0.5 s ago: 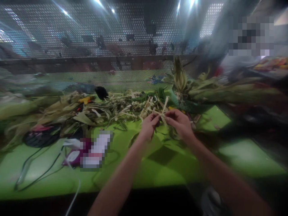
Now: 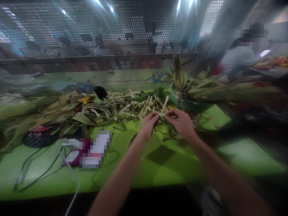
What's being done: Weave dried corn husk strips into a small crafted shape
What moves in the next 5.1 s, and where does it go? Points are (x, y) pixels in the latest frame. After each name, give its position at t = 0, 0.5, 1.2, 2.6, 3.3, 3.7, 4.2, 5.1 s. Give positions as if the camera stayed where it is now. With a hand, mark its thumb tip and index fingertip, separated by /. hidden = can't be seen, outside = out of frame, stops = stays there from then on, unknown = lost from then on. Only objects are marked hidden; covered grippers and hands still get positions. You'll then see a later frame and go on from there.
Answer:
knotted corn husk strips: (162, 114) (164, 115) (165, 118) (152, 145) (149, 149) stops
long pale corn husk strip: hidden hidden hidden hidden hidden (155, 108) (147, 101) (150, 106)
left hand: (160, 116)/(160, 115) (164, 118)/(162, 119) (164, 118)/(160, 121) (155, 146)/(151, 147) (149, 119)/(149, 120) (157, 116)/(154, 118) (153, 113)/(150, 115) (161, 119)/(158, 119)
right hand: (165, 117)/(166, 117) (168, 115)/(169, 112) (167, 113)/(168, 115) (170, 119)/(169, 119) (170, 115)/(169, 115) (161, 122)/(159, 117) (159, 123)/(157, 117) (162, 120)/(161, 118)

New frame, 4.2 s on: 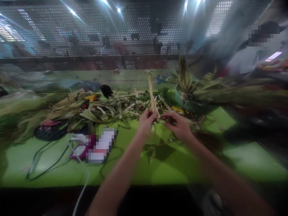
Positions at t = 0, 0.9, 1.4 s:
long pale corn husk strip: (153, 101) (155, 106) (163, 104)
left hand: (158, 113)/(155, 114) (166, 119)/(162, 119) (167, 119)/(163, 119)

